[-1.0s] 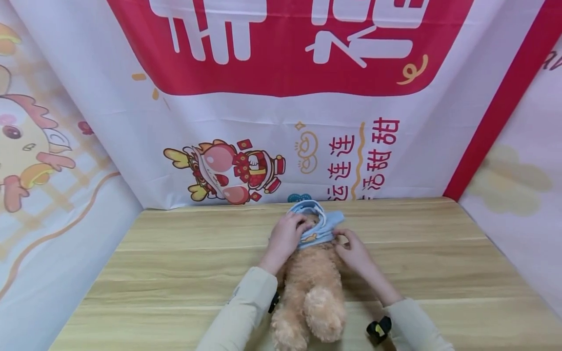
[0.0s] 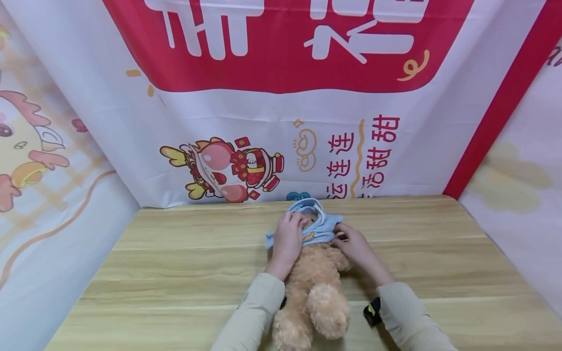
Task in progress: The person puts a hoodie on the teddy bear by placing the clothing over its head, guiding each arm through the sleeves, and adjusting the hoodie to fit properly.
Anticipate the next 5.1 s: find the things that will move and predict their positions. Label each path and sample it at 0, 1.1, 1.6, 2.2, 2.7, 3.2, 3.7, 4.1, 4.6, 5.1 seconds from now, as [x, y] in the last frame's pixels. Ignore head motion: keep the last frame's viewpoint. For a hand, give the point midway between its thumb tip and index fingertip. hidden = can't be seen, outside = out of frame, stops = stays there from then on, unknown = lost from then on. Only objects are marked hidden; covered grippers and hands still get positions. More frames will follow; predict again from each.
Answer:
left hand: [301, 220] [302, 220] [293, 215] [289, 242] [297, 240] [295, 241] [296, 243] [291, 246] [291, 245] [291, 252]

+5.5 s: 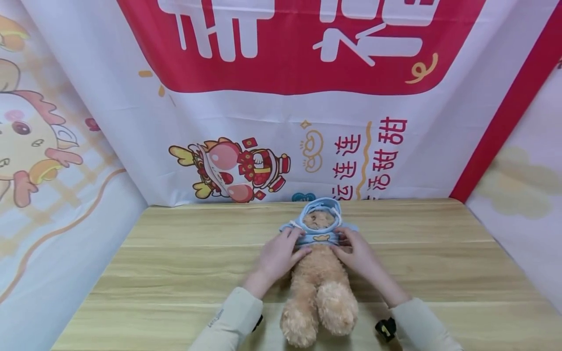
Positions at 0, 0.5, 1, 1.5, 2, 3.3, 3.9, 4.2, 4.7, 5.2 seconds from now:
tan teddy bear: [321, 270] [319, 271] [320, 270] [317, 269] [317, 265] [331, 264] [316, 259] [309, 257] [305, 257] [312, 256]
small light blue hoodie: [320, 230] [320, 231] [320, 231] [319, 228] [316, 217] [319, 203] [302, 203] [293, 205] [287, 207] [289, 208]
left hand: [303, 243] [306, 246] [309, 244] [317, 245] [312, 243] [311, 233] [307, 224] [294, 224] [294, 227] [296, 229]
right hand: [328, 239] [327, 244] [335, 257] [333, 251] [330, 239] [328, 226] [319, 235] [318, 247] [317, 246] [324, 239]

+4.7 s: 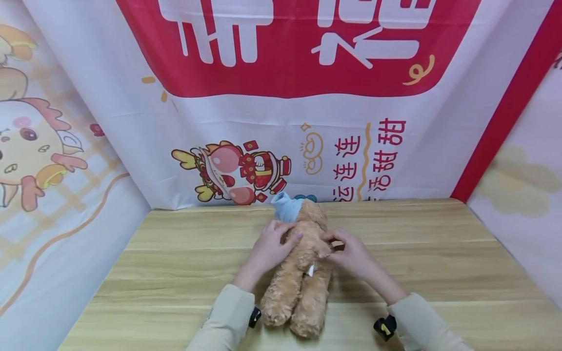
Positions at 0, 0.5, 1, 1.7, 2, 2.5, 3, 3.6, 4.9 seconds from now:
tan teddy bear: [306, 257] [314, 256] [318, 258] [321, 267] [318, 271] stops
small light blue hoodie: [288, 208] [290, 209] [292, 210] [290, 215] [287, 220] [288, 221] [290, 220] [294, 218] [309, 223]
left hand: [295, 228] [297, 230] [298, 227] [308, 237] [305, 244] [303, 240] [306, 235] [307, 230] [308, 230]
right hand: [318, 246] [325, 239] [323, 242] [326, 224] [320, 217] [310, 219] [313, 224] stops

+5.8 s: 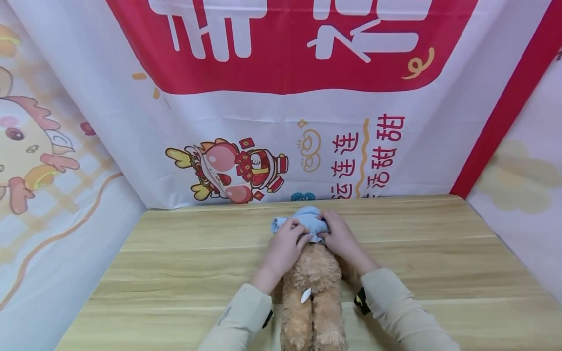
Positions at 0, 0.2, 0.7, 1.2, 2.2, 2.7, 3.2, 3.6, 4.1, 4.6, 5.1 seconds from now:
small light blue hoodie: [307, 222] [308, 224] [313, 226] [313, 227] [315, 229] [315, 232] [316, 232] [315, 233] stops
right hand: [314, 227] [316, 231] [314, 229] [313, 228] [315, 227] [314, 232] [316, 230] [316, 233] [319, 235] stops

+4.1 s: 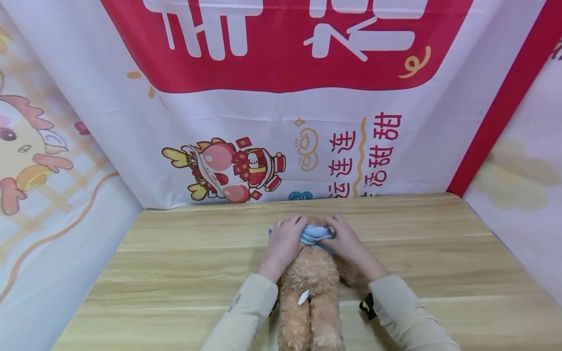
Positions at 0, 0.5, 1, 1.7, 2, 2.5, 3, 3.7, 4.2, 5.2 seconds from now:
tan teddy bear: [311, 275] [311, 275] [310, 275] [309, 275] [309, 277] [309, 278] [310, 279] [314, 277] [308, 270] [314, 260]
small light blue hoodie: [314, 235] [312, 234] [311, 236] [309, 235] [312, 238] [314, 240] [314, 238] [316, 238] [315, 235] [311, 220]
right hand: [316, 234] [314, 237] [315, 237] [312, 235] [314, 232] [312, 226] [317, 220] [323, 217] [325, 216] [323, 225]

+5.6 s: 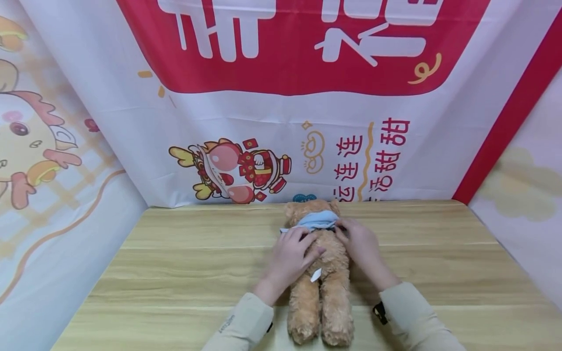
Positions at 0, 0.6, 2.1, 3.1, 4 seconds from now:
small light blue hoodie: [316, 221] [319, 222] [318, 229] stops
left hand: [317, 241] [321, 235] [314, 256] [314, 256] [305, 250]
right hand: [329, 226] [331, 234] [331, 243] [331, 252] [333, 251]

